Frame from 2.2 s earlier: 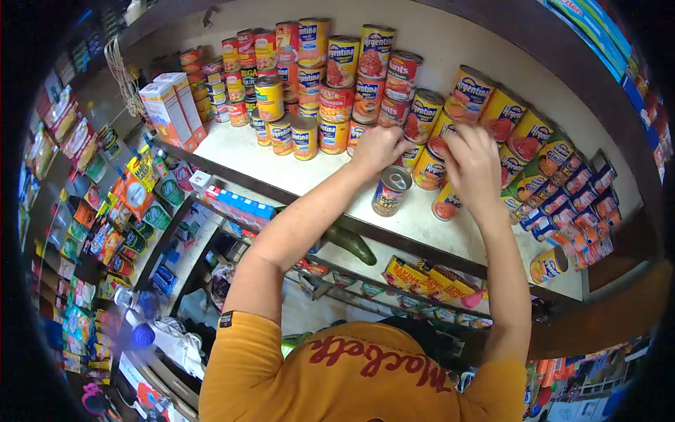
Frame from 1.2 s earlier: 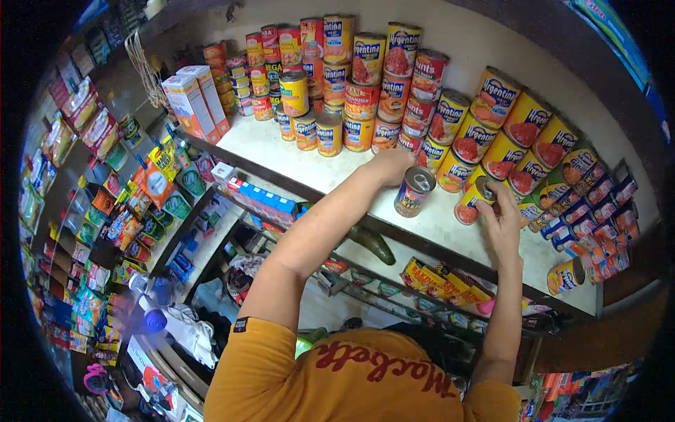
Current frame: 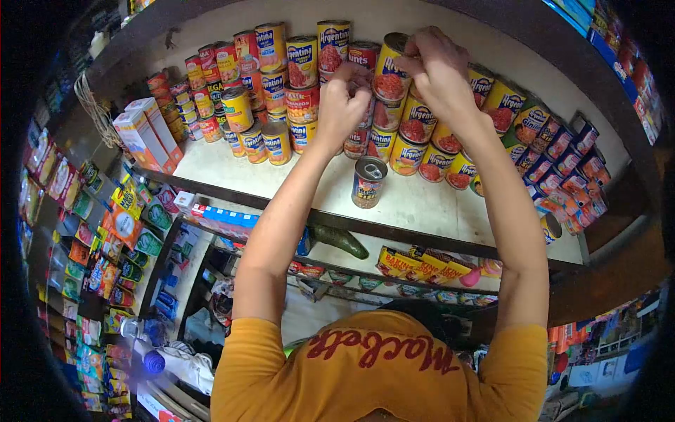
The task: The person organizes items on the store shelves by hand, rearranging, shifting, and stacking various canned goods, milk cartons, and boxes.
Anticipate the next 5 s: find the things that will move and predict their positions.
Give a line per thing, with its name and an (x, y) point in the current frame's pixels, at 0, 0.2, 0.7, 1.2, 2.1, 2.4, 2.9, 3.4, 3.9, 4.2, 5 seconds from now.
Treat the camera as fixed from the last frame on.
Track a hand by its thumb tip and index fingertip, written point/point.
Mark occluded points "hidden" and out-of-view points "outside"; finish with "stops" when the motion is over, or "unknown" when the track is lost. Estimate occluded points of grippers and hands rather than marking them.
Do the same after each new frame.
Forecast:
slim yellow Argentina corned beef can: (393, 69) (393, 61) (398, 58) (398, 60) (398, 60) (398, 60) (398, 60) (336, 116) (324, 144) stops
wide Argentina meat loaf can: (424, 75) (424, 75) (424, 75) (426, 71) (458, 146) (463, 197) (446, 202) stops
left hand: (364, 88)/(364, 76) (384, 91)/(374, 78) (395, 88)/(383, 84) (396, 108)/(385, 103) (406, 116)/(405, 102) (422, 123)/(425, 102) (418, 125)/(424, 116) (407, 145)/(416, 135) (395, 144)/(397, 138) (391, 138)/(390, 132) (379, 117)/(381, 109)
right hand: (399, 60)/(413, 51) (393, 46)/(404, 37) (401, 42)/(409, 25) (436, 53)/(439, 36) (473, 152)/(480, 145) (473, 202)/(476, 196) (441, 109)/(447, 90) (348, 103)/(347, 91) (390, 89)/(393, 69) (396, 101)/(404, 81) (416, 120)/(427, 75)

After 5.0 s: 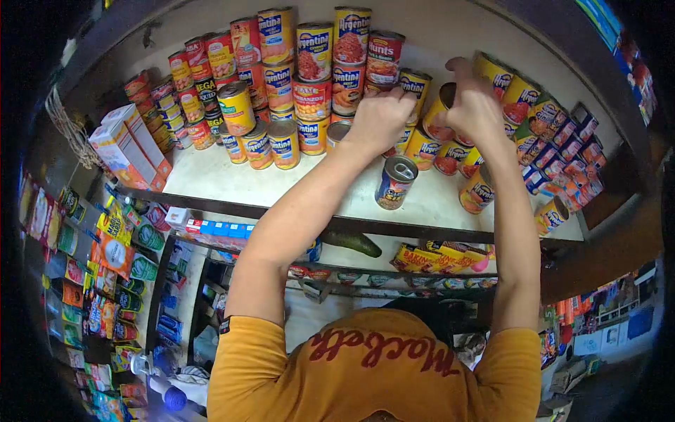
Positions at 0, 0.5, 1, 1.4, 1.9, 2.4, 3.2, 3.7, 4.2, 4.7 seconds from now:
large yellow Argentina corned beef can: (441, 114) (451, 186) stops
left hand: (403, 113)/(406, 104) (407, 121)/(408, 114) (408, 127)/(403, 123) (413, 127)/(393, 125) (415, 130)/(393, 126) (411, 129)/(392, 126) (267, 116)/(239, 109) (275, 112)/(260, 106) (272, 140)/(266, 127) (379, 160)/(377, 150)
right hand: (444, 116)/(454, 70) (453, 193)/(459, 154) (411, 93)/(427, 67) (403, 93)/(420, 58) (404, 94)/(419, 61) (425, 121)/(436, 88) (437, 167)/(446, 166) (447, 168)/(452, 162) (443, 180)/(447, 162) (534, 192)/(546, 182)

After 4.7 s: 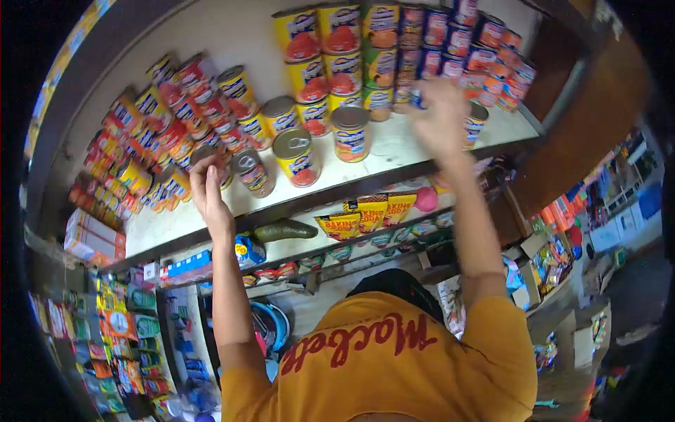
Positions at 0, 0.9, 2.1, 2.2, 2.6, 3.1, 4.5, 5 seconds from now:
wide Argentina meat loaf can: (471, 124) (272, 101) (262, 92) (260, 92) (262, 92) (241, 95) (182, 199) (170, 208)
wide Argentina meat loaf can: (282, 118) (282, 118) (282, 118) (282, 118) (282, 118) (282, 118) (277, 127) (171, 174)
left hand: (213, 167)/(216, 159) (263, 137)/(243, 121) (270, 121)/(253, 121) (267, 131)/(246, 128) (258, 157)/(221, 145) (251, 163)/(205, 147) (189, 194)/(150, 188) (168, 201)/(140, 199)
right hand: (404, 109)/(417, 90) (279, 112)/(260, 77) (275, 78)/(266, 70) (272, 80)/(264, 72) (268, 86)/(266, 72) (259, 100)/(253, 91) (274, 136)/(272, 121) (175, 180)/(168, 159)

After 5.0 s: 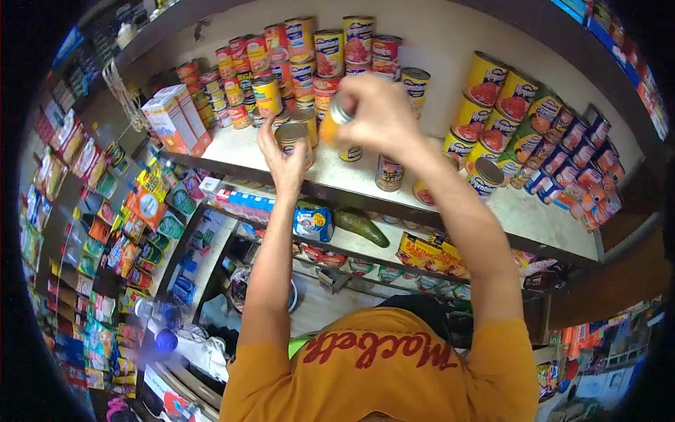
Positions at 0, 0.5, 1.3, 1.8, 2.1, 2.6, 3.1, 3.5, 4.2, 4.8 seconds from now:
small dark pull-tab can: (390, 172) (390, 172) (390, 172) (393, 163) (379, 157) (369, 154) stops
slim yellow Argentina corned beef can: (351, 151) (351, 151) (351, 151) (351, 151) (351, 151) (351, 151) (351, 151) (351, 151) (351, 151) (344, 132)
wide Argentina meat loaf can: (337, 119) (325, 152) stops
slim yellow Argentina corned beef can: (412, 93) (412, 93) (430, 98) (431, 135) (430, 139) stops
slim yellow Argentina corned beef can: (404, 129) (404, 129) (404, 129) (404, 129) (404, 129) (404, 129) (401, 130) (416, 103) (445, 102) (444, 99)
left hand: (300, 138)/(273, 118) (286, 133)/(277, 123) (377, 174)/(372, 144) (402, 179)/(384, 139) (382, 165)/(369, 132) (374, 164)/(377, 141) (383, 180)/(394, 163) (400, 141)/(395, 109) (449, 126)/(434, 105) (448, 125)/(439, 109)
right hand: (346, 128)/(352, 107) (327, 141)/(337, 125) (423, 86)/(429, 65) (433, 130)/(427, 122) (436, 130)/(429, 118) (434, 133)/(425, 114) (406, 137)/(408, 111) (417, 99)/(427, 89) (456, 103)/(460, 85) (350, 134)/(340, 106)

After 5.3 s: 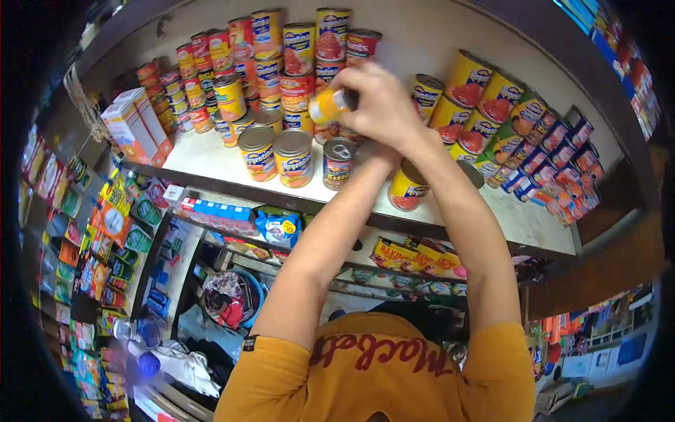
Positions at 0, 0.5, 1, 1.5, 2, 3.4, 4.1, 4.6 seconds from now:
slim yellow Argentina corned beef can: (331, 104) (463, 108) (460, 71) (431, 60) (435, 56) stops
wide Argentina meat loaf can: (468, 179) (468, 179) (468, 179) (468, 179) (468, 179) (450, 175) (446, 171) (484, 188)
large yellow Argentina corned beef can: (408, 186) (408, 186) (408, 186) (408, 186) (408, 186) (408, 186) (411, 181) (428, 171)
left hand: (427, 126)/(409, 106) (426, 125)/(406, 103) (433, 123)/(410, 90) (447, 95)/(424, 75) (447, 88)/(426, 73) (436, 99)/(404, 75) (424, 206)/(400, 158) (432, 192)/(423, 148)
right hand: (350, 113)/(340, 89) (491, 106)/(454, 93) (443, 84)/(477, 50) (428, 61)/(445, 33) (430, 57)/(445, 31) (438, 184)/(465, 144) (432, 190)/(449, 156) (475, 181)/(493, 182)

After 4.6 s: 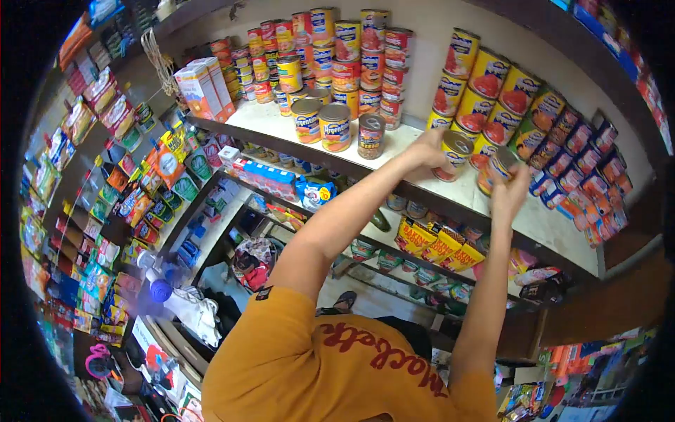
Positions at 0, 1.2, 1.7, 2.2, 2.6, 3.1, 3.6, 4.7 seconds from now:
small dark pull-tab can: (370, 136) (365, 135) (326, 136) (298, 124) stops
large yellow Argentina corned beef can: (451, 155) (452, 151) (452, 151) (452, 151) (452, 151) (452, 151) (452, 151) (468, 163)
wide Argentina meat loaf can: (308, 120) (300, 118) (264, 109) stops
wide Argentina meat loaf can: (334, 127) (334, 127) (304, 122) (276, 117) stops
slim yellow Argentina corned beef can: (373, 31) (373, 31) (373, 31) (373, 31) (368, 32) (359, 19) (413, 133) (440, 139)
left hand: (452, 172)/(449, 134) (307, 120)/(294, 91) (265, 112)/(260, 83) (287, 86)/(285, 69) (342, 139)/(345, 130) (340, 132)/(339, 120) (411, 148)/(412, 124) (435, 156)/(426, 126)
right hand: (493, 168)/(510, 171) (349, 125)/(357, 97) (308, 129)/(316, 103) (330, 59)/(339, 49) (349, 12)/outside (349, 29)/(366, 22) (407, 126)/(417, 120) (457, 159)/(489, 141)

